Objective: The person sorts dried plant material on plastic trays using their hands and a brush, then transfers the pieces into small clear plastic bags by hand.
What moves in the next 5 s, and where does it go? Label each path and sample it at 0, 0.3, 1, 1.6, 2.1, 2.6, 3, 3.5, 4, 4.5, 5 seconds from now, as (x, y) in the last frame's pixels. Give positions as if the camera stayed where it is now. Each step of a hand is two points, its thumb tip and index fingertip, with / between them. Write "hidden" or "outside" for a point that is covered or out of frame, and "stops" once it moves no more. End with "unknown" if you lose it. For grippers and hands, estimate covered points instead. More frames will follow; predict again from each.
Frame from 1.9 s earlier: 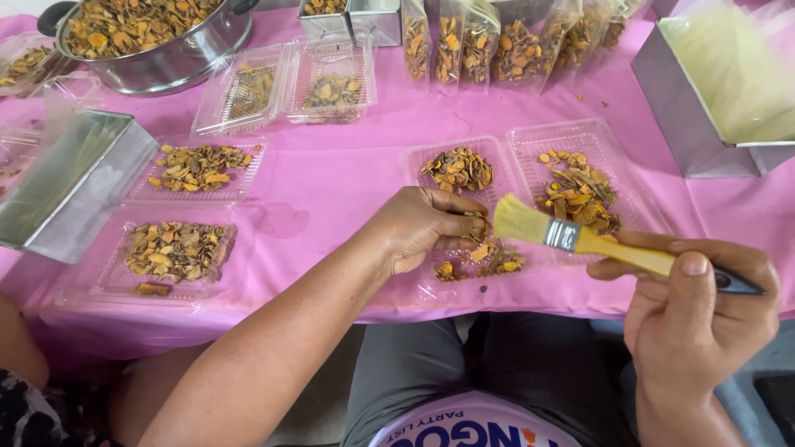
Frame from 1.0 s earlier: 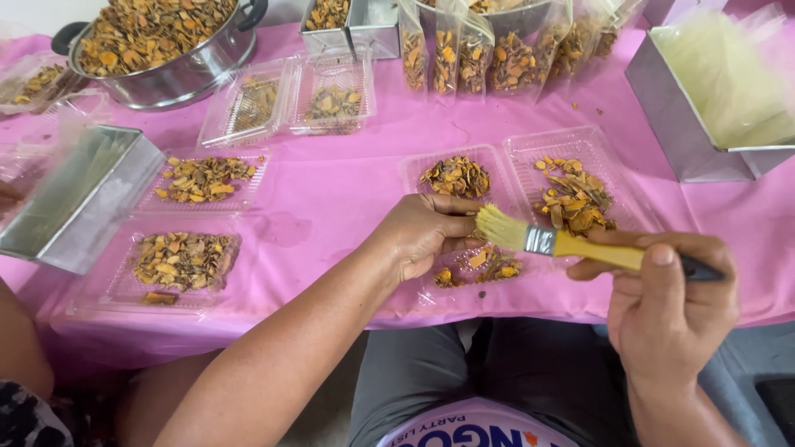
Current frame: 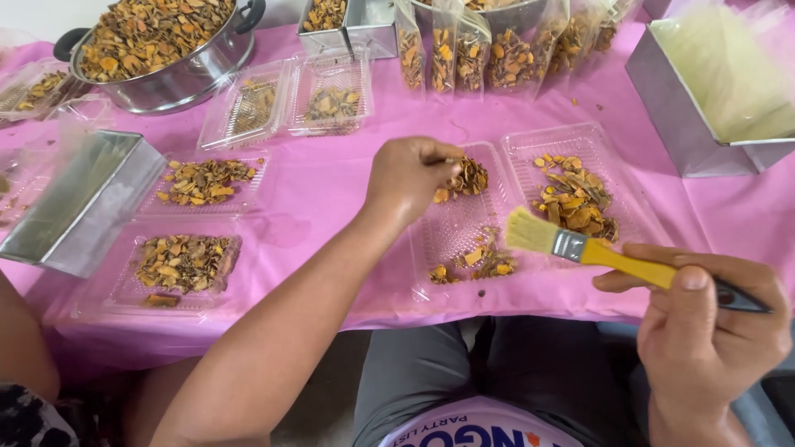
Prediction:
yellow-handled paintbrush: (617, 258) (640, 257) (636, 258) (533, 239) (550, 270) (524, 264) (545, 260) (543, 255) (613, 241) (645, 241) (639, 241)
left hand: (459, 169)/(463, 157) (453, 156)/(456, 158) (449, 170)/(441, 178) (428, 302)/(438, 294) (423, 305)/(430, 302) (423, 305)/(430, 300) (421, 303)/(429, 302) (424, 301)/(429, 302) (428, 279)/(445, 265) (500, 264)/(487, 278) (496, 266)/(504, 262)
right hand: (688, 265)/(673, 267) (727, 264)/(705, 266) (720, 264)/(700, 264) (548, 268)/(536, 253) (577, 283)/(566, 265) (545, 268)/(535, 254) (565, 250)/(548, 243) (564, 241)/(553, 239) (674, 229)/(660, 227) (735, 231)/(712, 226) (726, 230)/(705, 227)

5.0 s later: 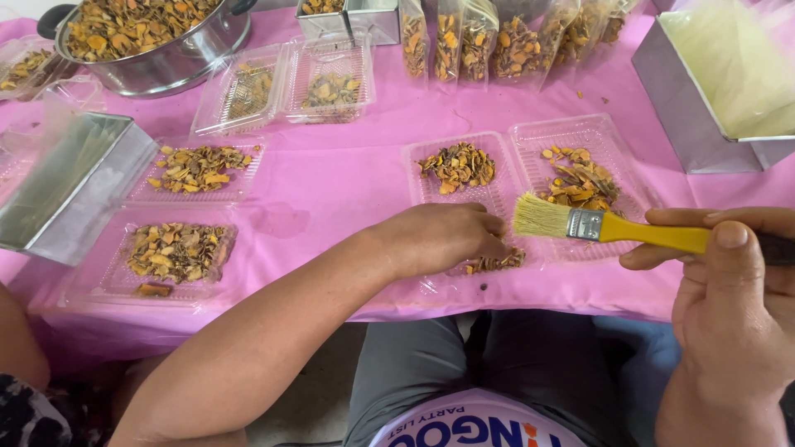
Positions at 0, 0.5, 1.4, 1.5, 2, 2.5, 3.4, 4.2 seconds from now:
yellow-handled paintbrush: (648, 233) (656, 238) (635, 243) (632, 230) (602, 257) (625, 250) (631, 248) (553, 258)
pinch of dried orange-brown slices: hidden (486, 242) (490, 207) (495, 206) (477, 191) (452, 150) hidden hidden
left hand: (501, 257)/(507, 254) (486, 234)/(476, 242) (494, 212)/(488, 207) (494, 210)/(493, 203) (484, 192)/(482, 183) (441, 155)/(437, 158) (462, 214)/(454, 219) (428, 289)/(442, 285)
right hand: (740, 223)/(716, 220) (753, 231)/(727, 224) (718, 257)/(693, 253) (735, 253)/(719, 240) (681, 250)/(654, 254) (694, 251)/(683, 250) (697, 248)/(681, 245) (585, 271)/(574, 253)

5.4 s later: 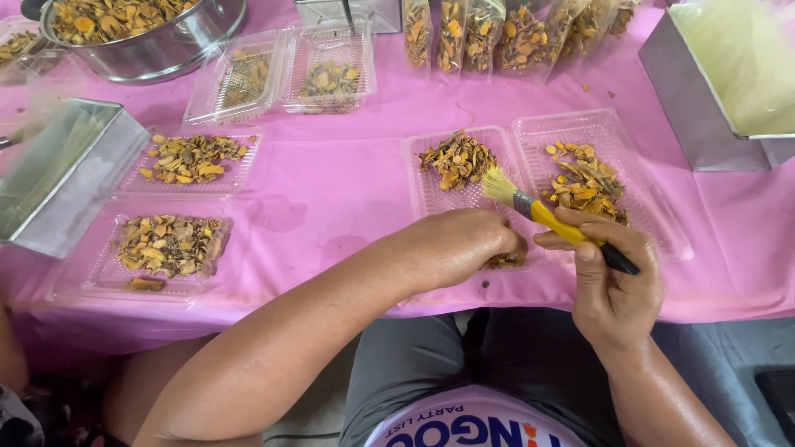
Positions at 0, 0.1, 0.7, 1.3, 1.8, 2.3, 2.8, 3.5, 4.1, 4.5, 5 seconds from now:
yellow-handled paintbrush: (555, 222) (555, 223) (555, 223) (556, 224) (609, 224) (621, 231) (615, 220) (637, 223) (633, 227) (624, 228) (588, 226)
pinch of dried slices with a bright orange piece: (503, 258) (502, 259) (496, 262) (487, 226) (480, 198) (484, 202) (480, 200) (468, 153) (456, 163) stops
left hand: (505, 256)/(481, 252) (511, 260)/(487, 269) (511, 265)/(486, 260) (487, 265)/(473, 268) (486, 198)/(493, 183) (484, 199)/(485, 189) (477, 195)/(480, 180) (432, 153)/(448, 155) (451, 150)/(449, 161) (471, 237)/(457, 254) (473, 259)/(466, 264)
right hand: (587, 245)/(582, 232) (588, 245)/(582, 230) (587, 243)/(584, 229) (588, 244)/(584, 228) (671, 250)/(671, 230) (711, 252)/(697, 243) (688, 223)/(689, 219) (717, 229)/(716, 228) (712, 232)/(709, 230) (701, 232)/(698, 231) (647, 237)/(653, 231)

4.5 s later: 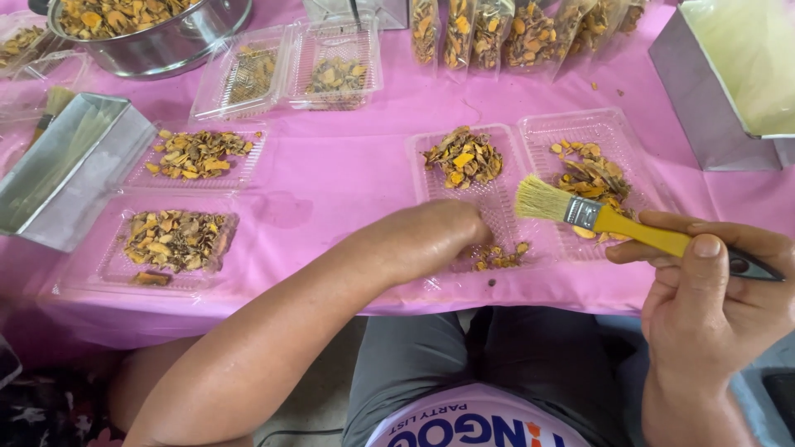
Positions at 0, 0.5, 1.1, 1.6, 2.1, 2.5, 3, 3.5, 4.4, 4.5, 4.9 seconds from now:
yellow-handled paintbrush: (631, 228) (594, 226) (589, 222) (578, 228) (575, 227) (572, 228) stops
pinch of small dried brown scraps: (499, 256) (499, 256) (512, 254) (512, 253) (515, 254) (512, 259) (511, 259) (502, 263) stops
left hand: (475, 236)/(461, 253) (477, 258)/(470, 263) (481, 260)/(482, 265) (498, 259)/(506, 260) (498, 263)/(506, 262) (513, 253)/(499, 265) (508, 261)/(504, 271) (504, 265)/(504, 272) (497, 266)/(513, 274) (495, 262)/(509, 274) (495, 260)/(512, 275)
right hand: (710, 233)/(706, 232) (654, 238)/(660, 232) (644, 241)/(655, 228) (627, 246)/(633, 233) (625, 247)/(631, 234) (622, 247)/(629, 235) (621, 248)/(629, 233) (618, 249)/(627, 234) (612, 249)/(623, 236) stops

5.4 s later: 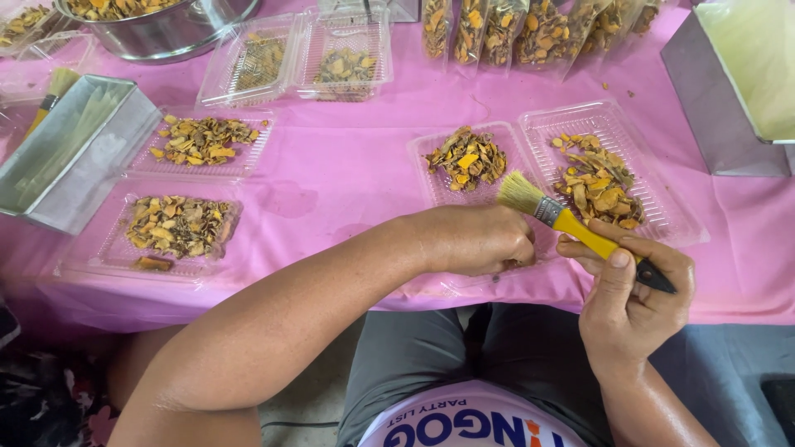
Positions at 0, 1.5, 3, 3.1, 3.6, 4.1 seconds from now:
yellow-handled paintbrush: (581, 232) (694, 237) (673, 252) (670, 252) stops
pinch of small dried brown scraps: (511, 262) (506, 213) (458, 148) (461, 145) hidden hidden
left hand: (497, 260)/(502, 274) (505, 226)/(521, 215) (473, 143)/(464, 159) (466, 142)/(461, 161) (485, 273)/(479, 274) (478, 257)/(489, 256)
right hand: (619, 249)/(630, 243) (764, 265)/(741, 246) (764, 267)/(749, 259) (761, 268)/(747, 259) (761, 272)/(739, 263) (761, 277)/(741, 269)

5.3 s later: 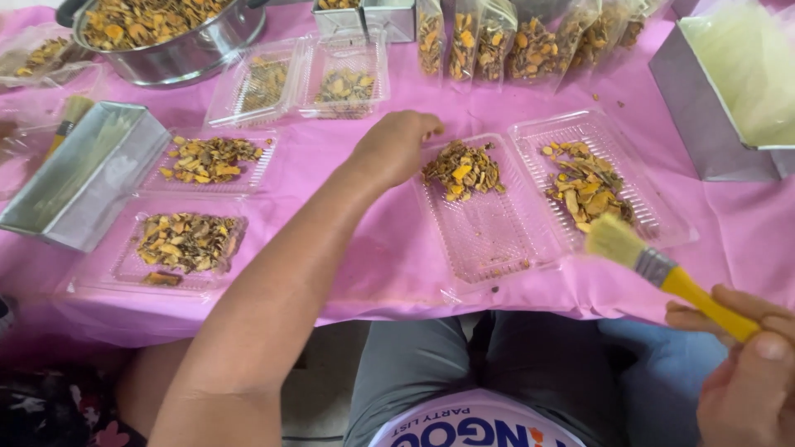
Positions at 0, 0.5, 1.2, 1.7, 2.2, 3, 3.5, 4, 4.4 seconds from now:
yellow-handled paintbrush: (696, 294) (586, 160) (436, 161) (632, 160) (573, 147) (634, 215) (628, 228) (561, 190) (594, 193)
open clear plastic clamshell tray with dried slices: (533, 199) (554, 234) (482, 209) (498, 197) (485, 189) (460, 199) stops
left hand: (432, 144)/(444, 132) (410, 255)/(431, 230) (529, 323)/(521, 302) (450, 279)/(444, 210) (459, 262)/(465, 211) (417, 278)/(460, 252) (419, 275)/(456, 256) (423, 276)/(461, 255) (427, 273)/(463, 254)
right hand: (770, 329)/(742, 302) (615, 152)/(606, 150) (455, 149)/(446, 144) (645, 150)/(640, 143) (595, 140)/(588, 138) (695, 197)/(653, 187) (702, 214)/(673, 201) (603, 197)/(588, 179) (626, 206)/(614, 187)

